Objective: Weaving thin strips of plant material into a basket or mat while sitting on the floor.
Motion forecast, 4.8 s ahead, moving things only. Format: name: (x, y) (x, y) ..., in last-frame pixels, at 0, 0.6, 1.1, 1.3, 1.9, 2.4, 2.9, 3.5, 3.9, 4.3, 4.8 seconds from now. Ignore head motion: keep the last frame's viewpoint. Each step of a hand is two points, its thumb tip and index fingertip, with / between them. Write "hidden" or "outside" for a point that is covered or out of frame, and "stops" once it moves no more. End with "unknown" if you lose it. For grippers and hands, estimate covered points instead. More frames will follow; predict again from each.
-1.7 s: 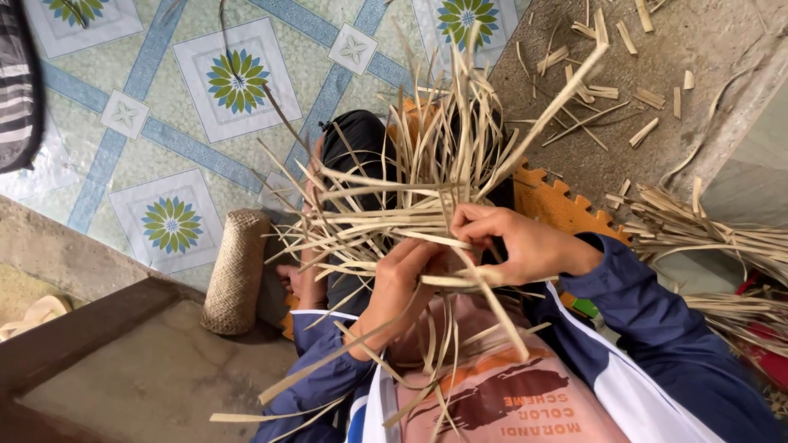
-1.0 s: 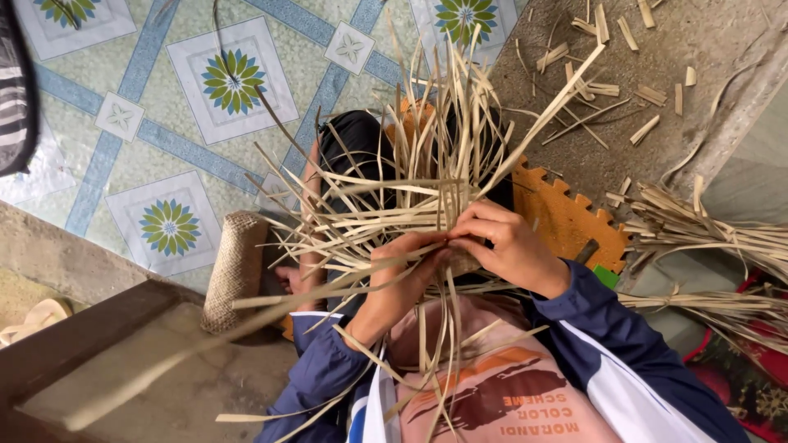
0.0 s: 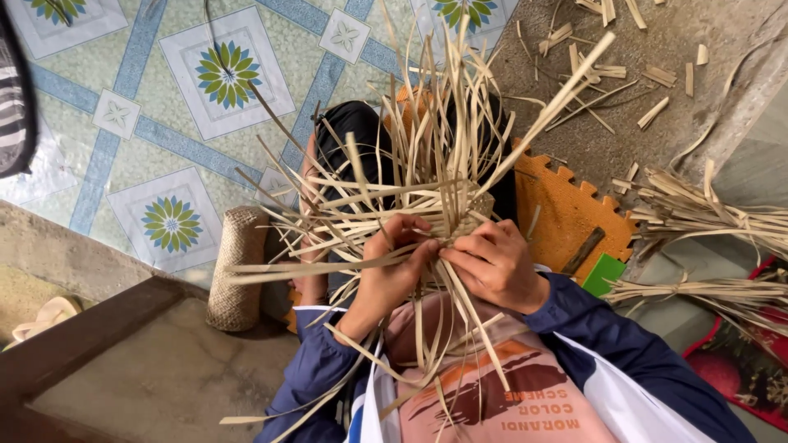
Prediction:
left hand: (433, 243)/(430, 229) (440, 247)/(429, 236) (442, 249)/(429, 237) (438, 249)/(427, 234) (439, 240)/(427, 238) (447, 256)/(439, 237) (433, 246)/(437, 250) (443, 252)/(445, 248) (443, 246)/(439, 245) (439, 245)/(436, 249) (429, 248)/(426, 251)
right hand: (445, 254)/(445, 257) (449, 233)/(450, 235) (449, 230)/(451, 215) (444, 227)/(446, 227) (455, 271)/(444, 265) (447, 247)/(463, 241) (453, 289)/(457, 282) (403, 365)/(392, 334) (445, 234)/(442, 228) (443, 232)/(444, 238) (444, 268)/(435, 254)

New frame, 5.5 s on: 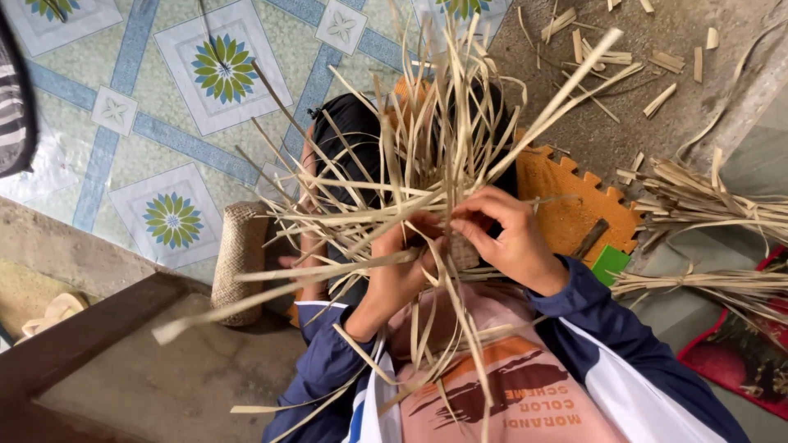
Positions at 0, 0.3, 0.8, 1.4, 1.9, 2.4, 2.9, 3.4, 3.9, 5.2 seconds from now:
partly woven basket with loose strips: (446, 209) (445, 206) (446, 208) (449, 206) (458, 204) (450, 200) (445, 195) (440, 194) (441, 191) (449, 200)
left hand: (447, 242)/(439, 223) (446, 243)/(441, 222) (445, 241)/(439, 227) (441, 233)/(425, 222) (460, 238)/(457, 193) (444, 225)/(443, 216) (448, 228)/(441, 227) (444, 221)/(448, 213) (445, 216)/(439, 201) (429, 215)/(421, 219)
right hand: (451, 220)/(455, 215) (452, 220)/(452, 210) (450, 230)/(452, 218) (452, 259)/(454, 255) (448, 308)/(442, 299) (506, 264)/(475, 254) (471, 218)/(464, 205) (522, 279)/(537, 249) (450, 197)/(448, 200) (448, 248)/(433, 225)

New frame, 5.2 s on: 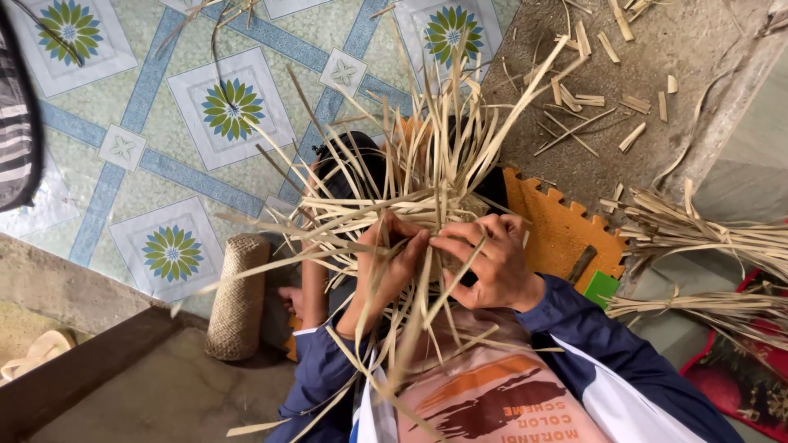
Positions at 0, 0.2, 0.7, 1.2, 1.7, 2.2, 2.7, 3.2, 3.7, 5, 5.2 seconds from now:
left hand: (424, 234)/(417, 238) (429, 235)/(420, 237) (432, 240)/(427, 238) (139, 262)/(73, 313) (451, 247)/(441, 238) (444, 244)/(449, 246) (444, 238)/(451, 237) (439, 237)/(445, 247) (447, 243)/(450, 242) (451, 237)/(450, 231) (442, 236)/(444, 228)
right hand: (443, 265)/(429, 242) (437, 240)/(436, 241) (434, 244)/(437, 238) (437, 249)/(443, 245) (440, 243)/(447, 239) (447, 222)/(458, 217) (438, 231)/(457, 220) (443, 240)/(466, 239) (460, 234)/(459, 225) (561, 276)/(519, 259) (455, 228)/(454, 219)

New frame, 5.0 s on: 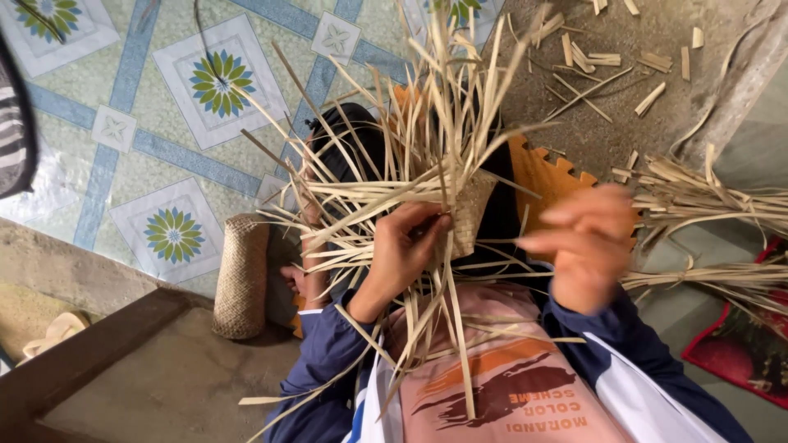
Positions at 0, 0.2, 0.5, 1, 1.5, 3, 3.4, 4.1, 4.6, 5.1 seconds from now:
left hand: (452, 219)/(451, 212) (443, 217)/(445, 210) (442, 222)/(444, 214) (451, 228)/(447, 224) (454, 228)/(449, 214) (444, 225)/(428, 225) (443, 226)/(430, 221) (444, 225)/(440, 214) (448, 225)/(446, 216) (458, 227)/(448, 205)
right hand: (568, 259)/(523, 240) (457, 209)/(456, 199) (457, 221)/(458, 220) (420, 244)/(425, 241) (456, 213)/(454, 212) (453, 255)/(438, 227) (449, 205)/(448, 207) (464, 201)/(457, 186) (469, 193)/(476, 192) (454, 253)/(451, 256)

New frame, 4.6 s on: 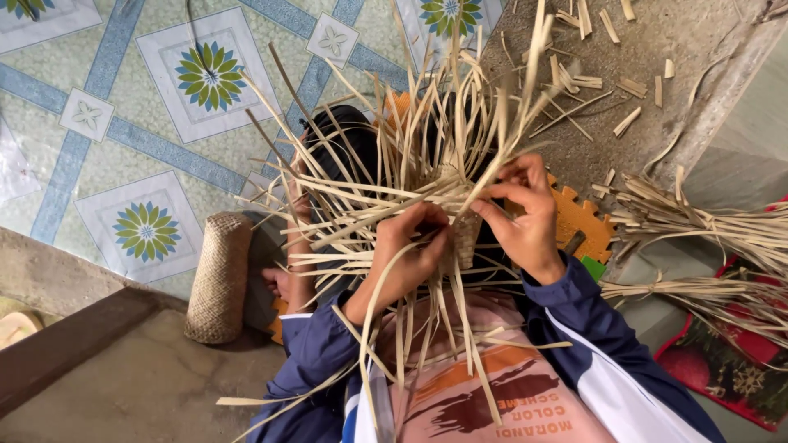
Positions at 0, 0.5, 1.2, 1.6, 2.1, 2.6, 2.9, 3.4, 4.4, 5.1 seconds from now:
left hand: (448, 231)/(447, 222) (459, 233)/(450, 211) (458, 236)/(454, 220) (456, 230)/(451, 221) (449, 234)/(464, 231) (452, 226)/(455, 217) (452, 231)/(452, 227) (449, 227)/(447, 231) (451, 229)/(440, 225) (452, 226)/(440, 217)
right hand: (469, 200)/(477, 200) (452, 259)/(449, 262) (471, 210)/(474, 209) (473, 229)/(477, 232) (470, 229)/(466, 221) (464, 218)/(462, 217) (462, 209)/(461, 201) (458, 234)/(456, 236) (463, 228)/(457, 226) (470, 217)/(470, 220)

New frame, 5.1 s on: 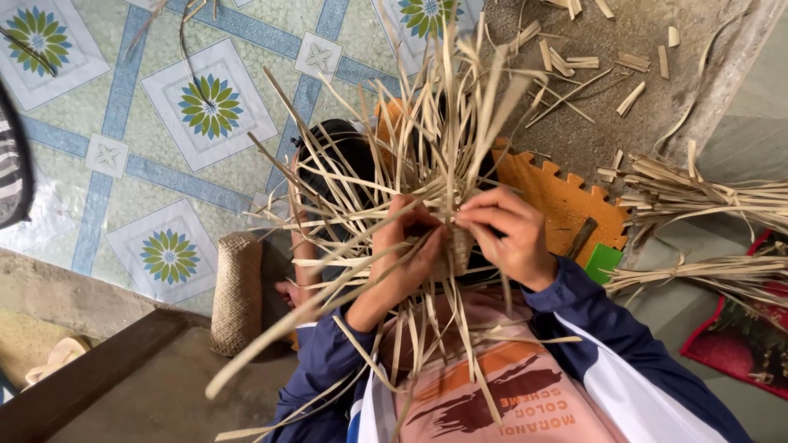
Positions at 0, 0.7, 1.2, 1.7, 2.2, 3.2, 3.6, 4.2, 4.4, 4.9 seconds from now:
left hand: (439, 225)/(426, 218) (445, 229)/(430, 223) (437, 230)/(443, 225) (441, 233)/(439, 237) (440, 229)/(447, 220) (439, 230)/(440, 235) (434, 227)/(436, 237) (435, 229)/(430, 233) (438, 236)/(441, 237) (442, 242)/(437, 230)
right hand: (459, 214)/(458, 217) (457, 220)/(446, 212) (450, 234)/(446, 224) (450, 234)/(443, 213) (430, 279)/(434, 269) (443, 226)/(445, 221) (444, 229)/(445, 231) (446, 241)/(439, 238) (446, 227)/(445, 228) (437, 226)/(440, 220)

